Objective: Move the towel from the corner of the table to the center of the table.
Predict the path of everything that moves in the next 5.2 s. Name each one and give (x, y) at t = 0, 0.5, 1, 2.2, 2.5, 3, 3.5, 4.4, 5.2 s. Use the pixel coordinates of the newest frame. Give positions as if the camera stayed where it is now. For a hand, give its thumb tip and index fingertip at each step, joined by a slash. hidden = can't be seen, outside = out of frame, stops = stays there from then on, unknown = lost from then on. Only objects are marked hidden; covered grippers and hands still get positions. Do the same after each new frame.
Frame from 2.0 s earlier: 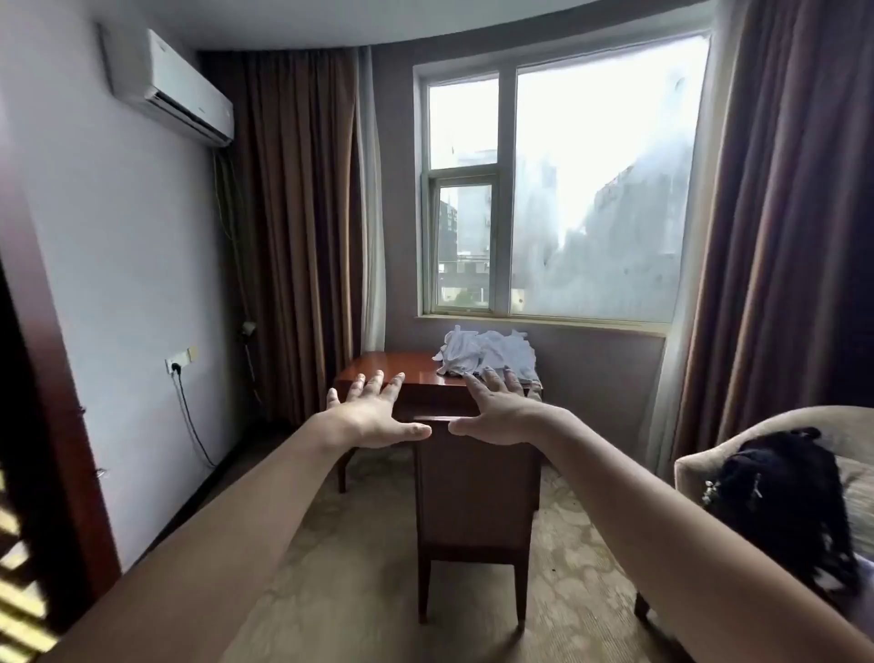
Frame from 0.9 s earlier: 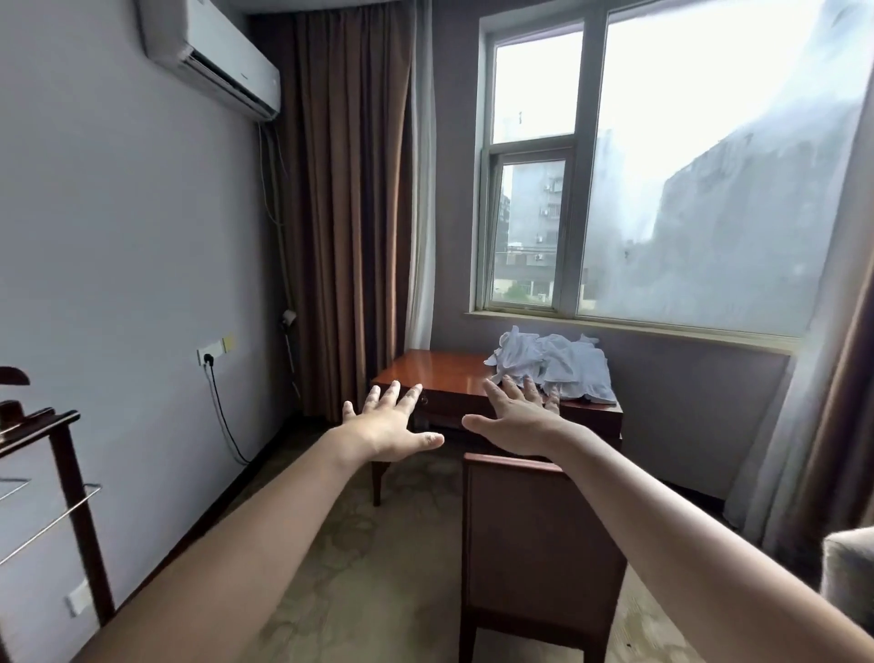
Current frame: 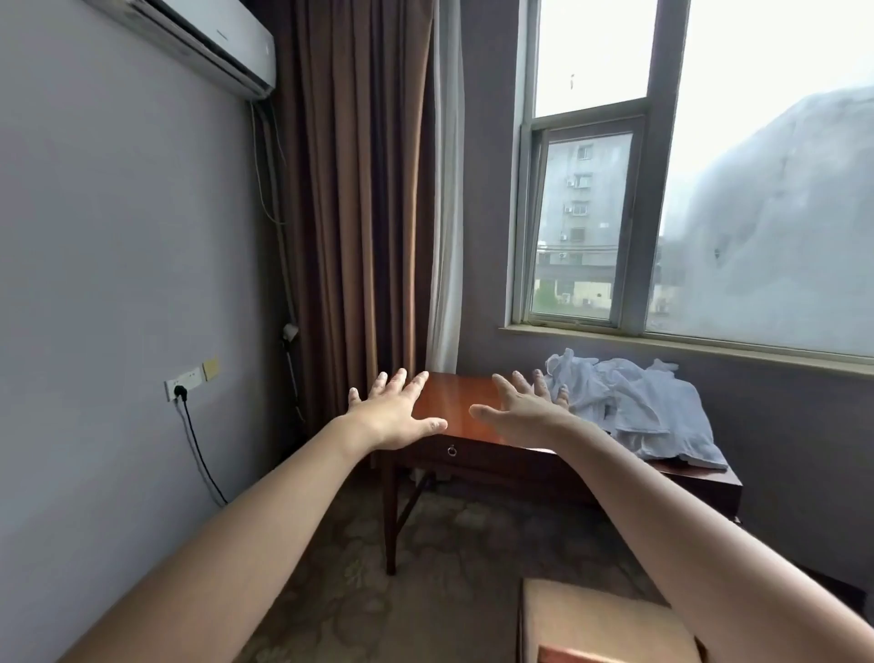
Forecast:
white towel: hidden hidden (566, 393) (566, 393) (566, 393) (566, 393) (566, 393) (573, 388) (519, 345)
left hand: (445, 420)/(423, 367) (435, 386)/(422, 356) (420, 344)/(419, 324) (493, 329)/(492, 316) (516, 334)/(516, 322) (544, 344)/(548, 334) (562, 355)/(560, 346) (572, 367)/(564, 361) (517, 326)/(519, 322)
right hand: (471, 407)/(493, 373) (453, 380)/(470, 361) (439, 338)/(459, 325) (507, 326)/(521, 318) (530, 332)/(547, 324) (553, 341)/(571, 337) (573, 352)/(588, 350) (575, 367)/(588, 363) (524, 332)/(525, 315)

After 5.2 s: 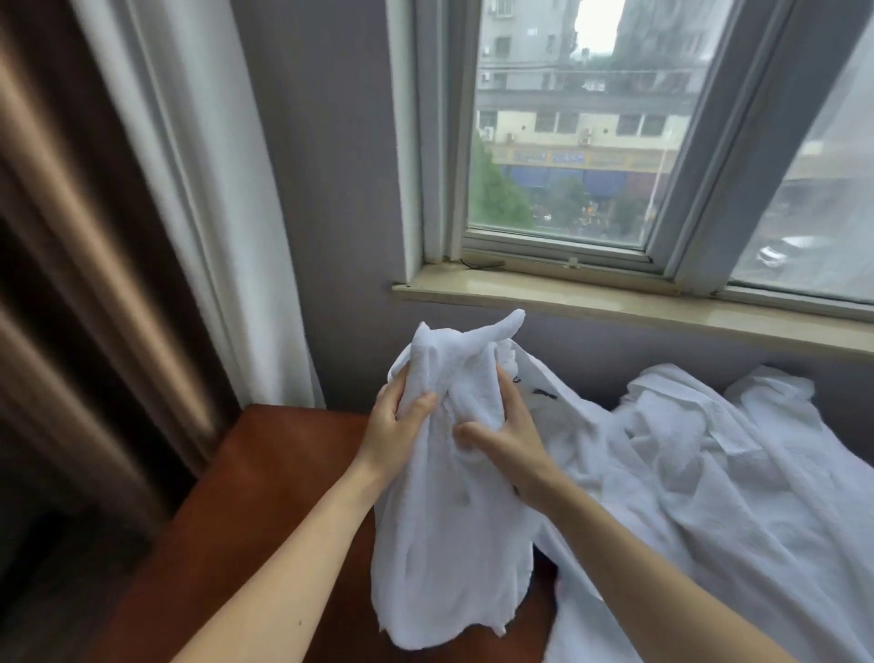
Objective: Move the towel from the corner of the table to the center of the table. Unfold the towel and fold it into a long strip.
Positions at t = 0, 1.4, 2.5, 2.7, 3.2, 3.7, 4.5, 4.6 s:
white towel: (448, 489) (277, 508) (255, 495) stops
white towel: (580, 478) (580, 478) (580, 478) (580, 478) (580, 478) (631, 505) (614, 523) (605, 528)
left hand: (436, 395)/(440, 364) (247, 496)/(265, 456) (509, 528)/(493, 470) (577, 526)/(559, 467) (611, 499)/(579, 449) (607, 502)/(547, 440) (553, 472)/(551, 478) (543, 467)/(541, 473)
right hand: (463, 435)/(463, 358) (278, 510)/(269, 465) (550, 533)/(553, 468) (622, 537)/(633, 471) (635, 510)/(641, 451) (603, 508)/(630, 447) (589, 492)/(588, 485) (575, 486)/(568, 478)

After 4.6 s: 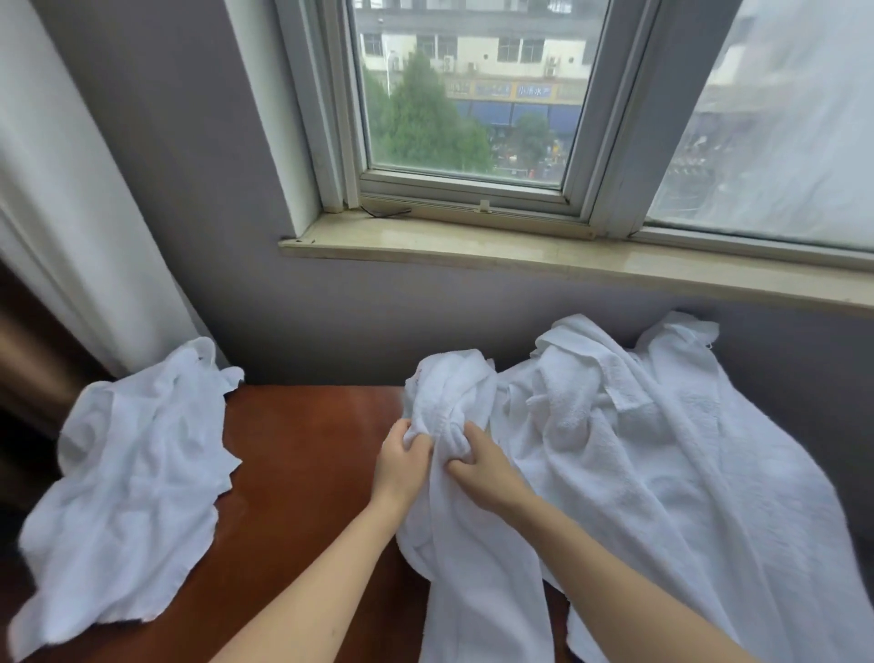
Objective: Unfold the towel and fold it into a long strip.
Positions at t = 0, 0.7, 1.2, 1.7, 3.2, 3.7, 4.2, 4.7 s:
white towel: (464, 513) (310, 487) (237, 506) (277, 535) (211, 445) stops
white towel: (690, 478) (690, 478) (690, 478) (690, 478) (690, 478) (690, 478) (690, 478) (640, 508)
left hand: (424, 442)/(418, 450) (136, 445)/(153, 445) (17, 451)/outside (160, 504)/(155, 434) (474, 511)/(449, 447) (630, 482)/(590, 430) (638, 460)/(576, 411) (663, 440)/(581, 414)
right hand: (454, 461)/(448, 453) (195, 464)/(202, 453) (81, 447)/(77, 427) (193, 535)/(159, 445) (510, 511)/(520, 437) (665, 473)/(684, 414) (650, 461)/(689, 410) (663, 451)/(725, 413)

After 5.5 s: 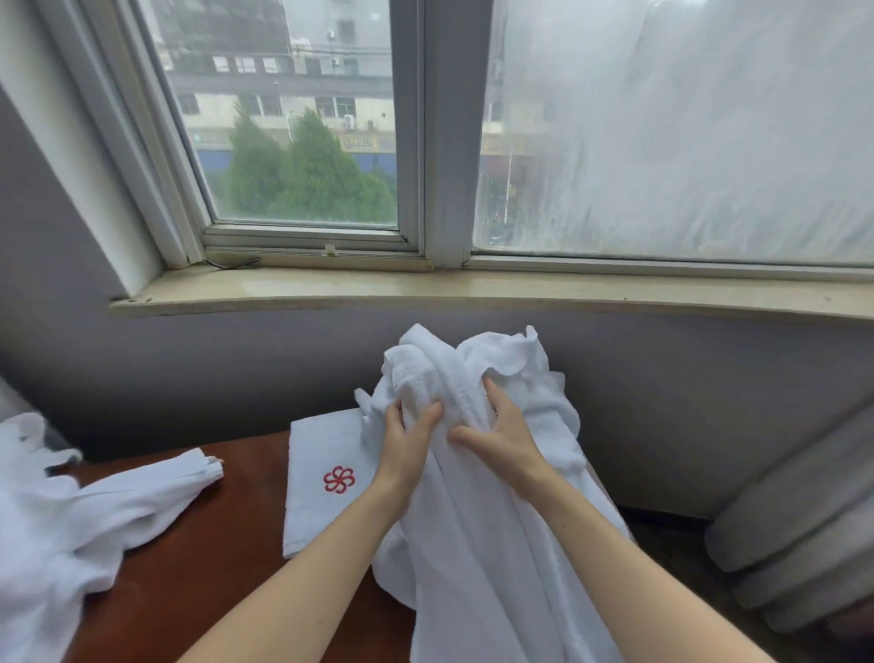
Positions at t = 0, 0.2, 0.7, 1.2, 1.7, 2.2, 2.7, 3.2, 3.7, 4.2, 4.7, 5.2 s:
white towel: (478, 506) (424, 520) (100, 605) outside outside (32, 621) (36, 593) stops
left hand: (436, 400)/(419, 393) (367, 407)/(352, 398) outside outside outside outside outside (207, 545)/(199, 497) (425, 495)/(402, 454) (486, 460)/(441, 419) (472, 466)/(444, 422) (467, 437)/(462, 439)
right hand: (453, 432)/(458, 388) (383, 445)/(401, 379) outside/(23, 413) outside outside outside outside (274, 548)/(260, 491) (474, 495)/(469, 440) (526, 453)/(550, 413) (523, 461)/(545, 410) (505, 450)/(517, 390)

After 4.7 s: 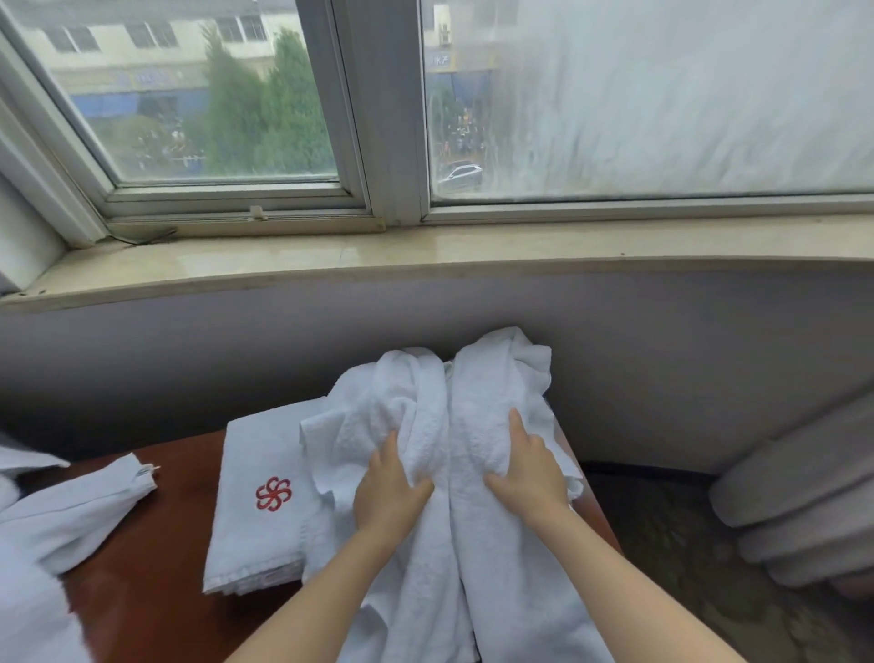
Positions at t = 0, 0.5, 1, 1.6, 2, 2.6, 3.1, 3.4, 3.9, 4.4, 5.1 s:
white towel: (457, 492) (450, 499) (330, 509) (7, 589) outside (6, 622) (45, 588) (51, 590) (3, 542) stops
left hand: (426, 477)/(395, 424) (407, 456)/(400, 459) (176, 514)/(191, 472) outside outside outside outside outside outside (150, 659)/(89, 568) (411, 532)/(376, 457)
right hand: (488, 467)/(517, 404) (450, 475)/(473, 393) (229, 531)/(276, 392) outside outside outside outside outside outside (195, 636)/(182, 551) (454, 525)/(460, 453)

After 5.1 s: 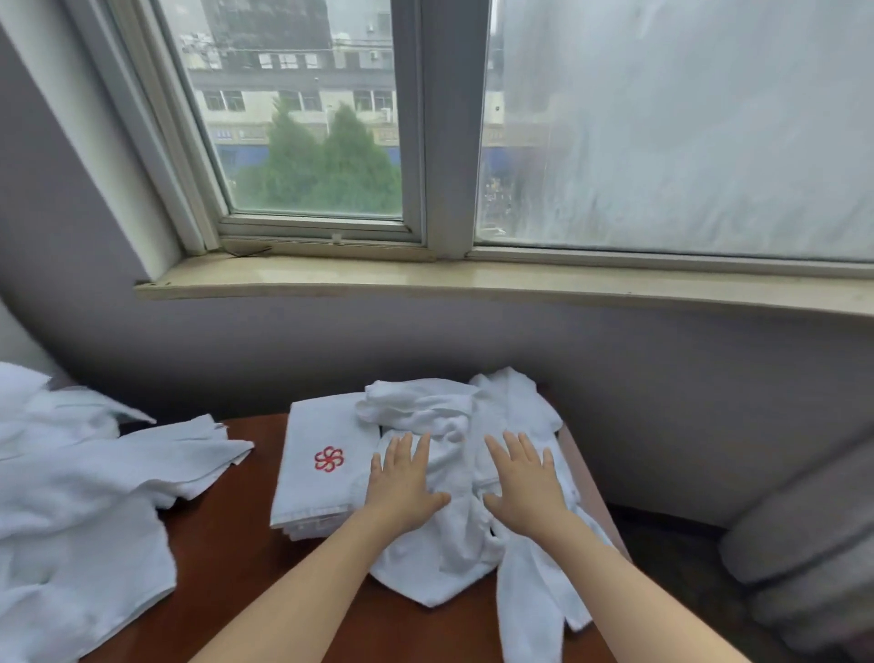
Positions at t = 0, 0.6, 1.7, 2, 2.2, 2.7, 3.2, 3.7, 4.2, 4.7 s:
white towel: (471, 492) (471, 492) (470, 464) (435, 467) (368, 477) outside outside outside outside outside
left hand: (447, 487)/(422, 427) (471, 462)/(432, 412) (446, 407)/(456, 401) (400, 385)/(406, 373) (324, 385)/(331, 366) outside outside outside outside outside
right hand: (483, 484)/(490, 429) (497, 454)/(524, 418) (485, 414)/(494, 416) (442, 391)/(447, 392) (372, 395)/(370, 398) outside outside outside outside outside

